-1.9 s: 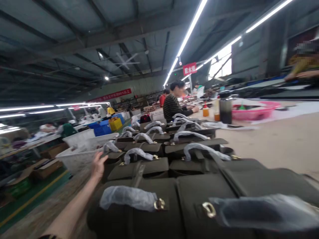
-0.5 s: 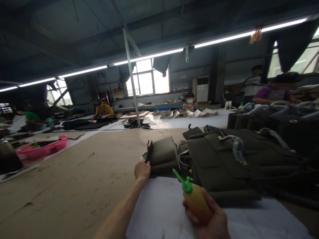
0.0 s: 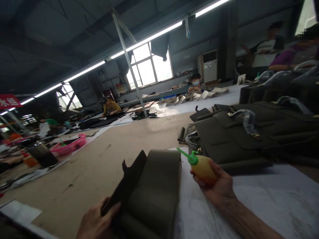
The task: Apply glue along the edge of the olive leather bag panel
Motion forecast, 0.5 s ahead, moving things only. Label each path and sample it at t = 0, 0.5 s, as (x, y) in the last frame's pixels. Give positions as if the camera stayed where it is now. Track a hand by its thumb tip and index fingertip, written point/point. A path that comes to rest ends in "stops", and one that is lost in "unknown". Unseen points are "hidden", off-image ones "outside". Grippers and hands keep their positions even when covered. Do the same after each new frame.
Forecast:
glue squeeze bottle with green nozzle: (202, 169) (213, 170)
left hand: (117, 196)/(111, 196) (151, 182)/(144, 176)
right hand: (207, 160)/(199, 160) (218, 159)/(209, 160)

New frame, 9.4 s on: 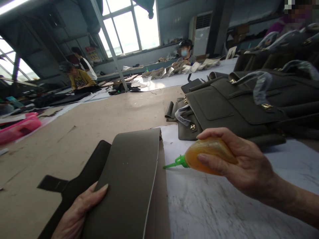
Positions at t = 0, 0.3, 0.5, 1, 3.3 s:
olive leather bag panel: hidden (123, 186) (124, 187) (123, 197) (124, 204)
glue squeeze bottle with green nozzle: (207, 157) (208, 159) (199, 147) (222, 188) outside
right hand: (199, 151)/(200, 140) (199, 154)/(199, 143) (194, 143)/(195, 132) (213, 180)/(211, 164) outside/(246, 205)

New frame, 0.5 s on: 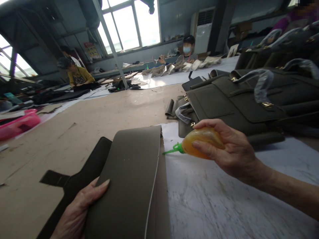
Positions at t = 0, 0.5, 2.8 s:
olive leather bag panel: (125, 183) (124, 192) (125, 199)
glue squeeze bottle with green nozzle: (200, 144) (222, 183) outside
right hand: (195, 140)/(196, 129) (214, 175)/(212, 160) outside/(246, 199)

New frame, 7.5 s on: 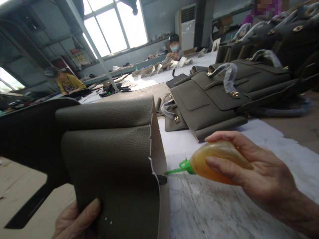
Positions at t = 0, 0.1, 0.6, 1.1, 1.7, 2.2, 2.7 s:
glue squeeze bottle with green nozzle: (217, 163) (219, 165) (226, 170) (230, 172) (226, 177) (226, 179) (231, 192)
right hand: (208, 152)/(209, 143) (208, 156)/(211, 145) (211, 161)/(213, 148) (214, 163)/(216, 149) (212, 166)/(214, 153) (213, 170)/(214, 154) (215, 175)/(214, 162)

